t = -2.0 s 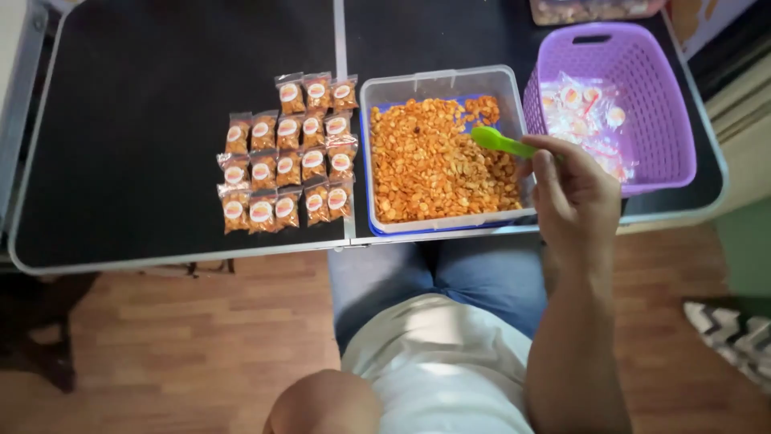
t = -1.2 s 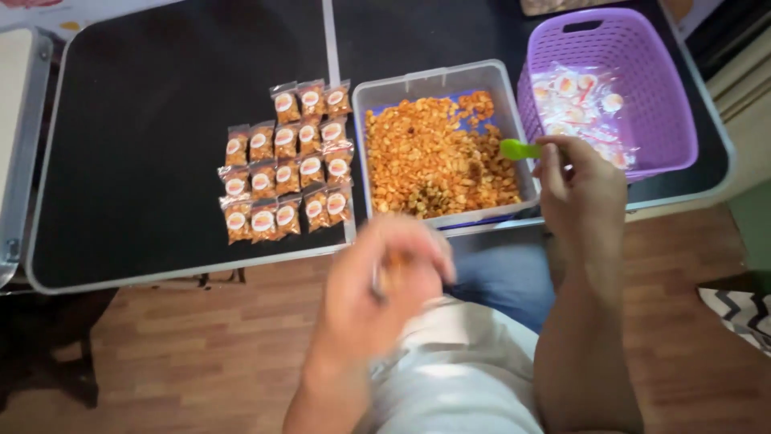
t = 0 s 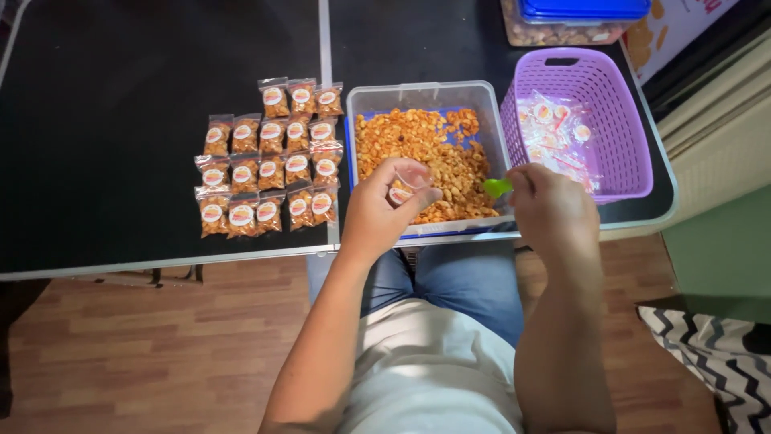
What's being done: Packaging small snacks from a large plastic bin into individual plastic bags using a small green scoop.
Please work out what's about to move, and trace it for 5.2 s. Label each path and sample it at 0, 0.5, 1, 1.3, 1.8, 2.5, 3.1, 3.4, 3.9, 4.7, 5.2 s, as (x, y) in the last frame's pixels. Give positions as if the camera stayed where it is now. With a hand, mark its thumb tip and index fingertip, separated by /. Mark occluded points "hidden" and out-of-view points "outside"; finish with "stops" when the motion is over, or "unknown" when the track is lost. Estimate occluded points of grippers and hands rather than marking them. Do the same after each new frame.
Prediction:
small green scoop: (501, 187) (488, 190) (497, 184) (486, 197) (494, 167) (450, 170) (452, 174) (449, 170) (482, 149) (489, 173) (493, 167)
left hand: (439, 193)/(424, 173) (442, 194)/(426, 182) (440, 188)/(425, 175) (443, 191)/(426, 177) (443, 197)/(427, 179) (442, 200)/(422, 185) (443, 202)/(425, 184) (441, 201)/(423, 186) (411, 181)/(418, 163) (430, 186)/(413, 160) (427, 180)/(418, 158)
right hand: (518, 175)/(513, 180) (505, 180)/(488, 182) (517, 176)/(507, 176) (503, 183)/(491, 187) (529, 155)/(506, 156) (486, 156)/(461, 157) (489, 160)/(465, 160) (485, 167)/(463, 163) (515, 159)/(502, 147) (509, 168)/(497, 165) (514, 164)/(502, 162)

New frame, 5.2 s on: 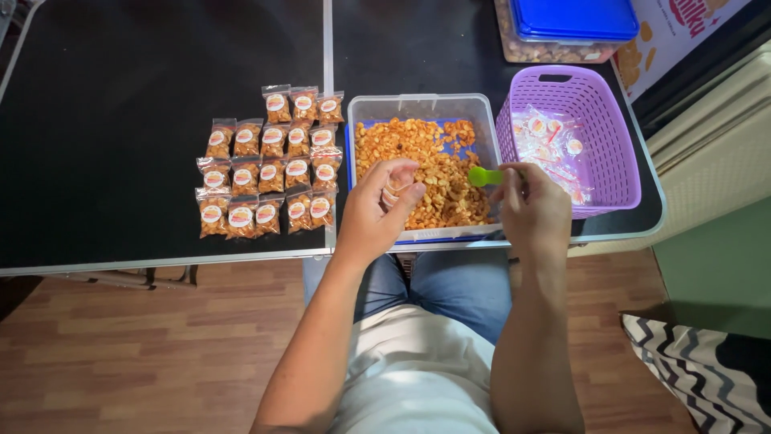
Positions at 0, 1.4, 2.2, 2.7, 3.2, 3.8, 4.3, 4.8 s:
small green scoop: (488, 177) (480, 170) (490, 190) (481, 197) (474, 190) (456, 176) (423, 175) (493, 185)
left hand: (423, 188)/(415, 167) (434, 203)/(423, 169) (431, 202)/(420, 168) (430, 201)/(422, 168) (432, 204)/(423, 169) (434, 209)/(425, 172) (429, 205)/(421, 175) (434, 207)/(424, 191)
right hand: (508, 175)/(496, 173) (517, 169)/(496, 161) (513, 182)/(498, 182) (503, 185)/(489, 188) (502, 179)/(485, 179) (493, 171)/(473, 165) (456, 192)/(441, 180) (518, 178)/(508, 179)

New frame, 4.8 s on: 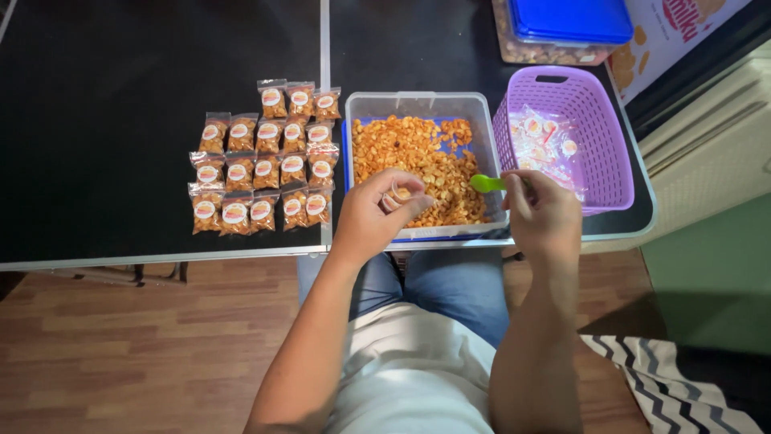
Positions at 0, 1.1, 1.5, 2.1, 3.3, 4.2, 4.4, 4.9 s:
small green scoop: (490, 183) (474, 173) (449, 180) (443, 188) (487, 168) (474, 191) (466, 190) (477, 177)
right hand: (515, 176)/(505, 177) (517, 166)/(493, 161) (485, 171)/(463, 168) (474, 180)/(453, 178) (513, 170)/(505, 164) (491, 180)/(483, 182) (484, 180)/(474, 181) (513, 167)/(490, 169)

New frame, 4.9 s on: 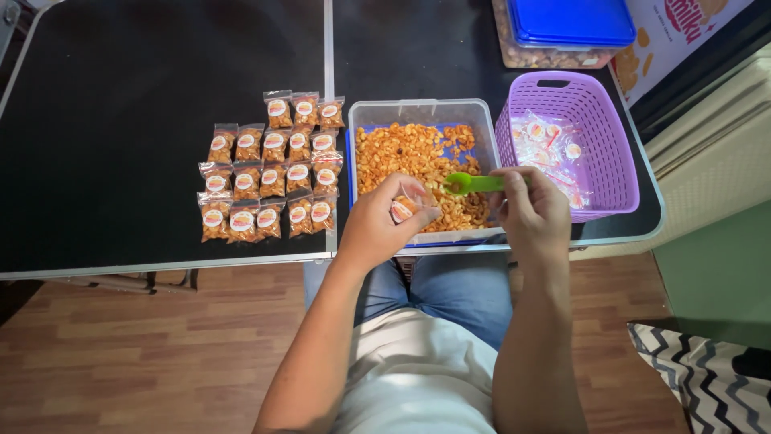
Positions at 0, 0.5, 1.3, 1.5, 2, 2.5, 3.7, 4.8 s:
small green scoop: (478, 183) (458, 186) (436, 190) (475, 170) (467, 180) (467, 192) (450, 187) (484, 169)
right hand: (514, 173)/(491, 175) (495, 179)/(472, 176) (471, 198)/(456, 187) (507, 178)/(490, 167) (488, 178)/(478, 174) (489, 182)/(476, 182) (487, 179)/(465, 176) (513, 173)/(503, 164)

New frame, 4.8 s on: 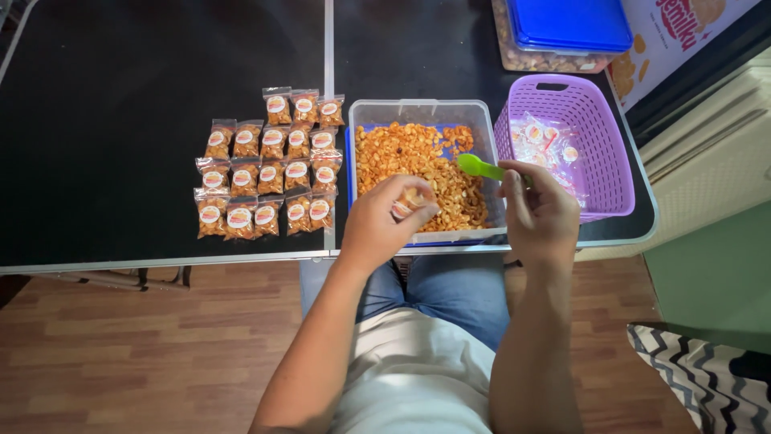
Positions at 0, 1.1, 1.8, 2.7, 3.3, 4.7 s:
small green scoop: (484, 169) (478, 194) (468, 190) (445, 173) (466, 181) (463, 201)
left hand: (434, 212)/(428, 190) (424, 199)/(414, 183) (428, 202)/(417, 183) (425, 199)/(414, 179) (429, 204)/(416, 180) (425, 199)/(412, 174)
right hand: (514, 173)/(503, 164) (493, 180)/(492, 179) (489, 184)/(482, 179) (465, 175)/(457, 170) (495, 173)/(482, 169) (491, 192)/(479, 188)

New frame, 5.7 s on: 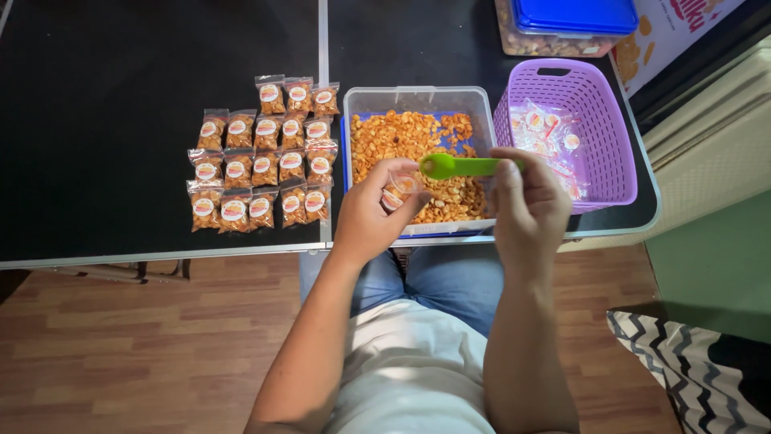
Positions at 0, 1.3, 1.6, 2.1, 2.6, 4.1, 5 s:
small green scoop: (461, 166) (470, 170) (459, 183) (459, 183) (467, 180) (439, 178) (447, 181)
small clear bag with round label: (399, 190) (394, 171) (402, 178) (409, 189) (410, 190) (403, 196) (403, 201)
left hand: (428, 197)/(413, 165) (410, 166)/(403, 146) (417, 176)/(411, 155) (399, 170)/(407, 160) (403, 170)/(408, 161) (433, 207)/(419, 181) (430, 210)/(424, 184)
right hand: (505, 164)/(489, 153) (499, 169)/(491, 163) (479, 181)/(470, 174) (476, 183)/(468, 176) (489, 175)/(478, 169) (475, 179)/(461, 170) (482, 178)/(466, 173)

